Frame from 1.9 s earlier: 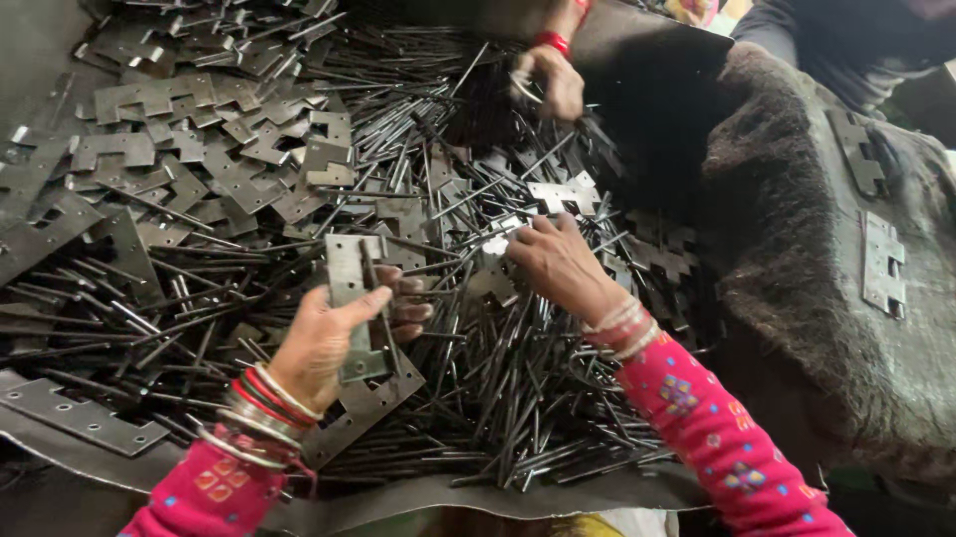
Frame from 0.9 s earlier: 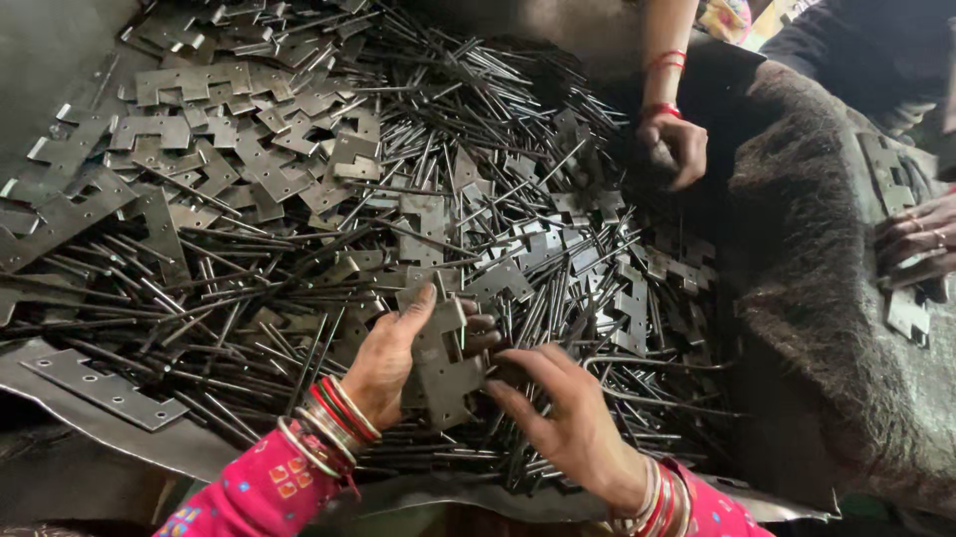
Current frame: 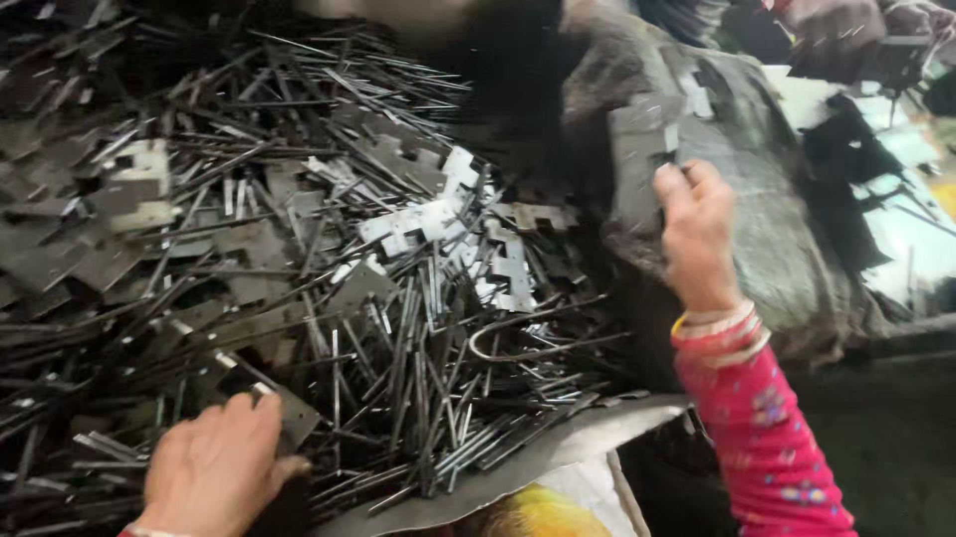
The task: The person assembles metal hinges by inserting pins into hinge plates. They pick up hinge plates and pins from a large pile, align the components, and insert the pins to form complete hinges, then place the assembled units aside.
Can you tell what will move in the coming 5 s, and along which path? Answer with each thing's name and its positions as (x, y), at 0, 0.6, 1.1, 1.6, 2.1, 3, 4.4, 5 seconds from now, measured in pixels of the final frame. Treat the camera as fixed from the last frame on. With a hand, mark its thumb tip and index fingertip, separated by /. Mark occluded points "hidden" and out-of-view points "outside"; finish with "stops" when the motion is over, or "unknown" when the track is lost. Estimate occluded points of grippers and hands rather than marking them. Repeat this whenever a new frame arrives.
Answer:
notched steel hinge plate: (639, 167) (732, 186) hidden hidden hidden hidden hidden hidden
notched steel hinge plate: (647, 158) (741, 187) hidden hidden hidden hidden hidden hidden
notched steel hinge plate: (269, 400) (258, 434) outside (255, 361) (264, 364) (166, 380) (297, 432) (697, 167)
steel hinge pin: hidden hidden hidden hidden (292, 418) (182, 350) hidden hidden
notched steel hinge plate: hidden hidden hidden (469, 319) (405, 405) (406, 415) hidden (402, 393)
notched steel hinge plate: hidden hidden hidden hidden hidden hidden (325, 436) (705, 161)
left hand: (299, 463)/(272, 412) (216, 394)/(241, 369) (29, 381)/(44, 318) (283, 386)/(304, 366) (282, 372)/(274, 361) (181, 329)/(217, 330) (292, 360)/(350, 350) (443, 421)/(398, 360)
right hand: (664, 177)/(654, 183) (594, 230)/(610, 222) (514, 312)/(513, 286) (490, 366)/(472, 343) (396, 519)/(383, 482) (539, 309)/(542, 283) (360, 415)/(351, 364) (698, 172)/(717, 154)

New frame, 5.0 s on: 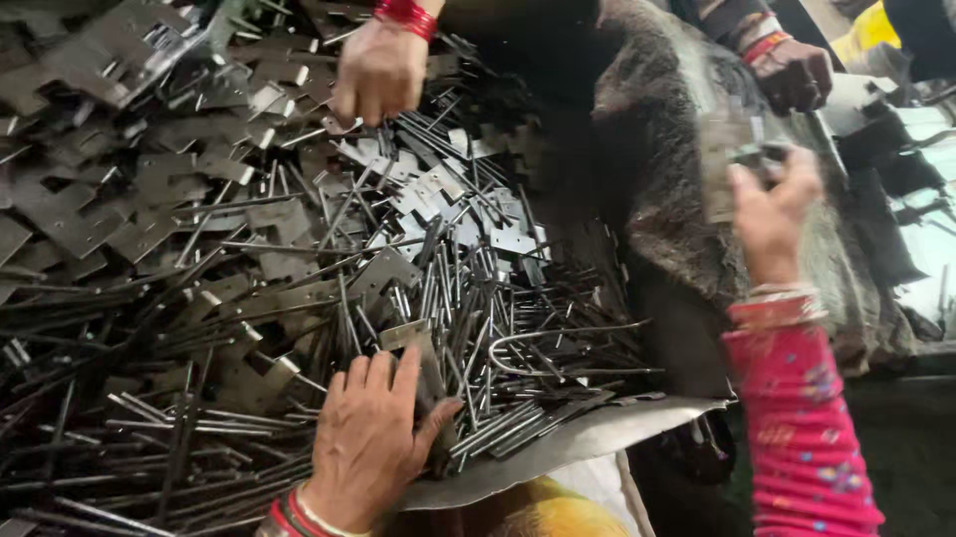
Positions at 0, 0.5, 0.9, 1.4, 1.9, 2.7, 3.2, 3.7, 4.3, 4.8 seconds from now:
notched steel hinge plate: (729, 167) (764, 184) (764, 184) (764, 184) hidden hidden hidden hidden hidden hidden
notched steel hinge plate: (418, 373) (397, 354) (197, 315) (348, 375) (226, 349) (422, 360) (785, 210) (798, 206) stops
notched steel hinge plate: (738, 161) (774, 181) (774, 181) (774, 181) hidden hidden hidden hidden hidden hidden
notched steel hinge plate: hidden hidden hidden (471, 302) (488, 322) (418, 354) (788, 203) (804, 203) stops
notched steel hinge plate: hidden hidden hidden hidden hidden hidden hidden (249, 332) (309, 308) (234, 326)
left hand: (456, 403)/(415, 340) (395, 382)/(376, 316) (226, 330)/(253, 273) (357, 397)/(352, 386) (282, 301)/(317, 313) (402, 332)/(407, 320) (284, 367)/(255, 347) (154, 298)/(180, 279) (322, 319)/(310, 298) (253, 277)/(293, 287)
right hand: (728, 172)/(749, 155) (597, 224)/(607, 209) (506, 229)/(515, 221) (513, 293)/(521, 281) (536, 289)/(526, 282) (496, 357)/(485, 332) (771, 193)/(781, 192) (519, 253)/(541, 246) (516, 302)/(515, 294) (518, 299)/(506, 284)

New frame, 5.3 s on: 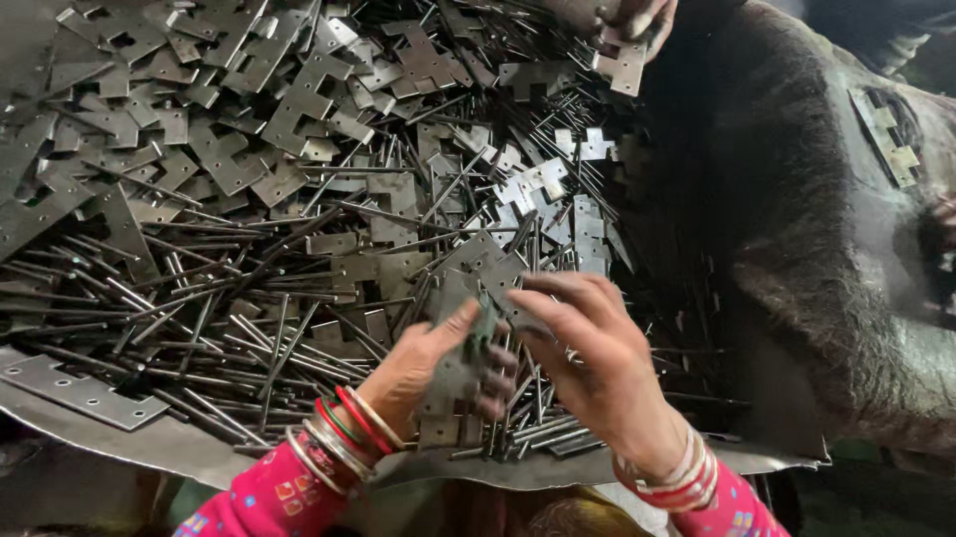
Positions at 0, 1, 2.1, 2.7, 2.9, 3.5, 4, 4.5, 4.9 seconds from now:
notched steel hinge plate: hidden hidden (368, 235) (390, 240) (415, 274) (456, 326) (511, 344) (931, 267) (935, 278)
notched steel hinge plate: hidden hidden (727, 256) (569, 323) (534, 335) (559, 301) (535, 342) (941, 265) (944, 268)
notched steel hinge plate: hidden hidden hidden hidden hidden hidden (474, 262) (483, 260) (490, 276)
left hand: (462, 301)/(510, 325) (387, 274)/(383, 246) (344, 228)/(371, 233) (403, 247)/(414, 237) (415, 291)/(403, 271) (451, 284)/(480, 288) (501, 305)/(520, 309) (476, 273)/(451, 258) (474, 282)/(466, 272)

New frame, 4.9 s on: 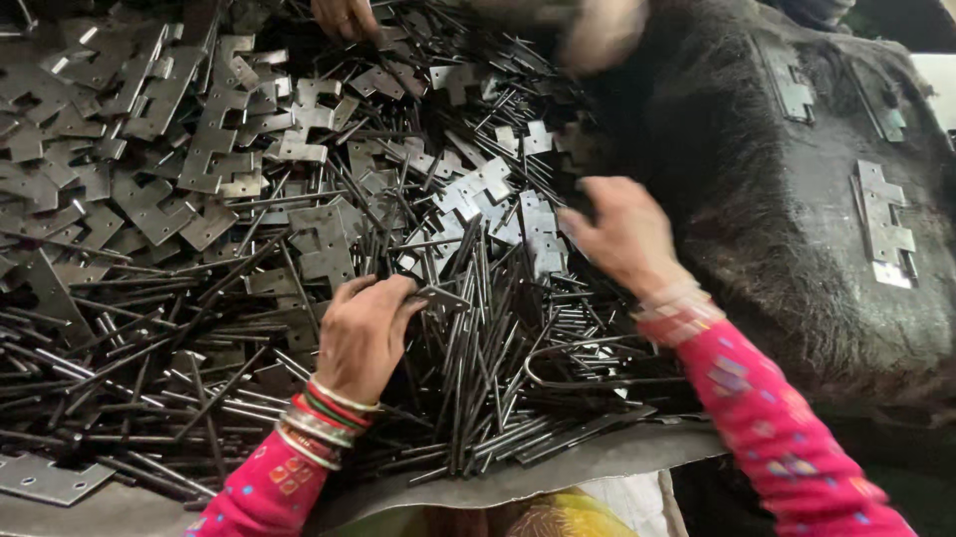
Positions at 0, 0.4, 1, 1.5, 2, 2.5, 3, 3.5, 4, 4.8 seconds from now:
notched steel hinge plate: (430, 289) (201, 266) (395, 310) (312, 315) (365, 284) (329, 310) (432, 364) (885, 229) stops
notched steel hinge plate: hidden hidden (529, 342) (497, 294) (483, 309) (482, 284) (447, 377) (890, 225) stops
notched steel hinge plate: hidden hidden hidden hidden hidden hidden hidden hidden (265, 231) (394, 277)
notched steel hinge plate: hidden hidden hidden (530, 348) (530, 348) (530, 348) (530, 348) (530, 348) (530, 348) (536, 305)
left hand: (421, 295)/(411, 287) (149, 207)/(203, 221) (417, 323)/(390, 317) (323, 259)/(344, 270) (376, 292)/(374, 286) (342, 266)/(375, 269) (422, 293)/(485, 308) (317, 240)/(294, 216) (168, 188)/(196, 193) (394, 294)/(373, 293)
right hand: (574, 215)/(595, 188) (536, 227)/(550, 196) (584, 316)/(600, 314) (567, 299)/(557, 301) (537, 308)/(537, 309) (543, 292)/(537, 286) (472, 369)/(466, 339) (850, 265)/(866, 251) (558, 342)/(564, 306) (547, 329)/(562, 322)

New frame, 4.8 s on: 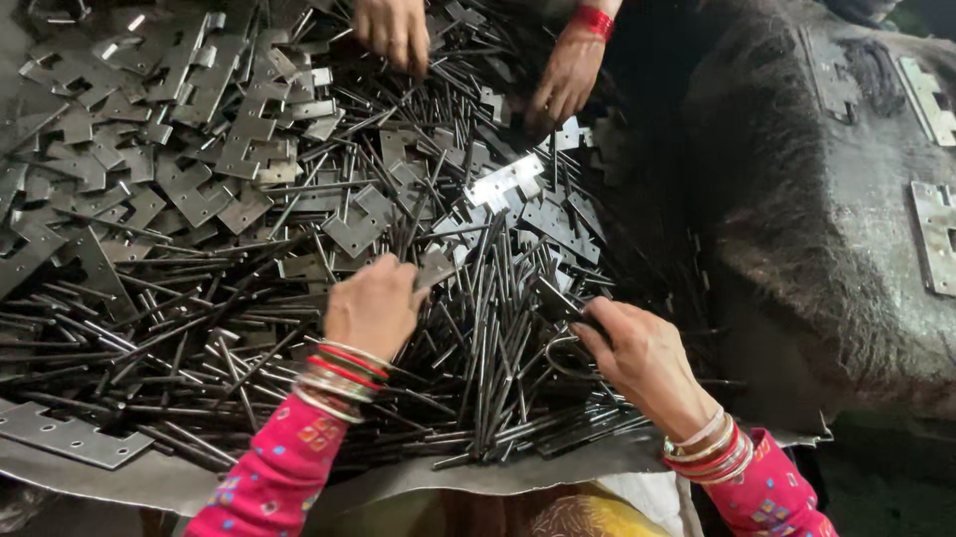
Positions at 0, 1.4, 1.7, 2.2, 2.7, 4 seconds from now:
notched steel hinge plate: (426, 272) (860, 219) (887, 240) hidden hidden hidden
notched steel hinge plate: (568, 304) (868, 214) (894, 234) hidden hidden hidden
notched steel hinge plate: hidden hidden hidden (386, 309) (340, 223) (357, 283)
notched steel hinge plate: hidden (562, 238) (562, 238) (560, 230) hidden (565, 264)
left hand: (425, 288)/(404, 286) (393, 304)/(380, 296) (394, 311)/(384, 300) (406, 303)/(385, 291) (262, 230)/(236, 180) (376, 247)/(402, 238)
right hand: (577, 330)/(592, 323) (832, 259)/(849, 255) (830, 282)/(851, 278) (572, 256)/(583, 237) (559, 230)/(578, 234) (579, 274)/(584, 237)

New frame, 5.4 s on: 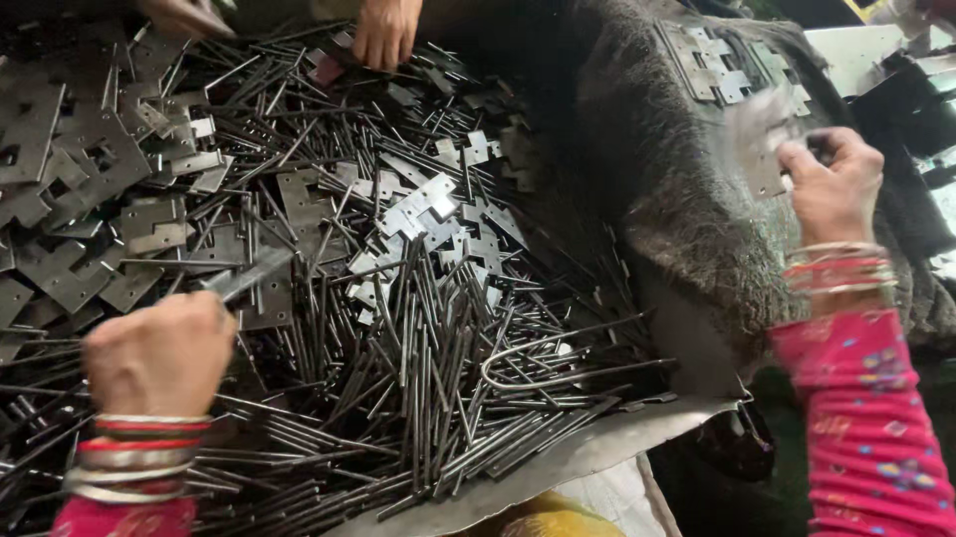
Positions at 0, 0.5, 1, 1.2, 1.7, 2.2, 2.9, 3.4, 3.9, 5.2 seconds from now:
notched steel hinge plate: (759, 145) (734, 159) (734, 159) (734, 159) (734, 159) hidden hidden hidden hidden hidden
notched steel hinge plate: (768, 139) (742, 155) (742, 155) (742, 155) (742, 155) hidden hidden hidden hidden hidden
notched steel hinge plate: (239, 280) (154, 352) (168, 344) (344, 354) (166, 322) (340, 376) (377, 347) (426, 306) (728, 148) hidden
notched steel hinge plate: hidden hidden hidden hidden (449, 267) (380, 276) (384, 336) (434, 299) (737, 142) hidden
notched steel hinge plate: hidden hidden hidden hidden hidden hidden hidden hidden (227, 376) (291, 357)
left hand: (228, 306)/(201, 317) (138, 329)/(181, 328) (198, 310)/(245, 313) (350, 380)/(327, 364) (225, 320)/(241, 321) (304, 324)/(371, 330) (289, 316)/(274, 314) (259, 355)/(235, 305) (199, 360)/(208, 345) (272, 370)/(289, 339)
right hand: (780, 147)/(787, 144) (538, 228)/(552, 208) (490, 266)/(487, 247) (490, 215)/(496, 206) (460, 288)/(450, 219) (397, 309)/(395, 278) (404, 358)/(395, 337) (451, 316)/(444, 293) (744, 132)/(758, 125) (478, 197)/(480, 187)

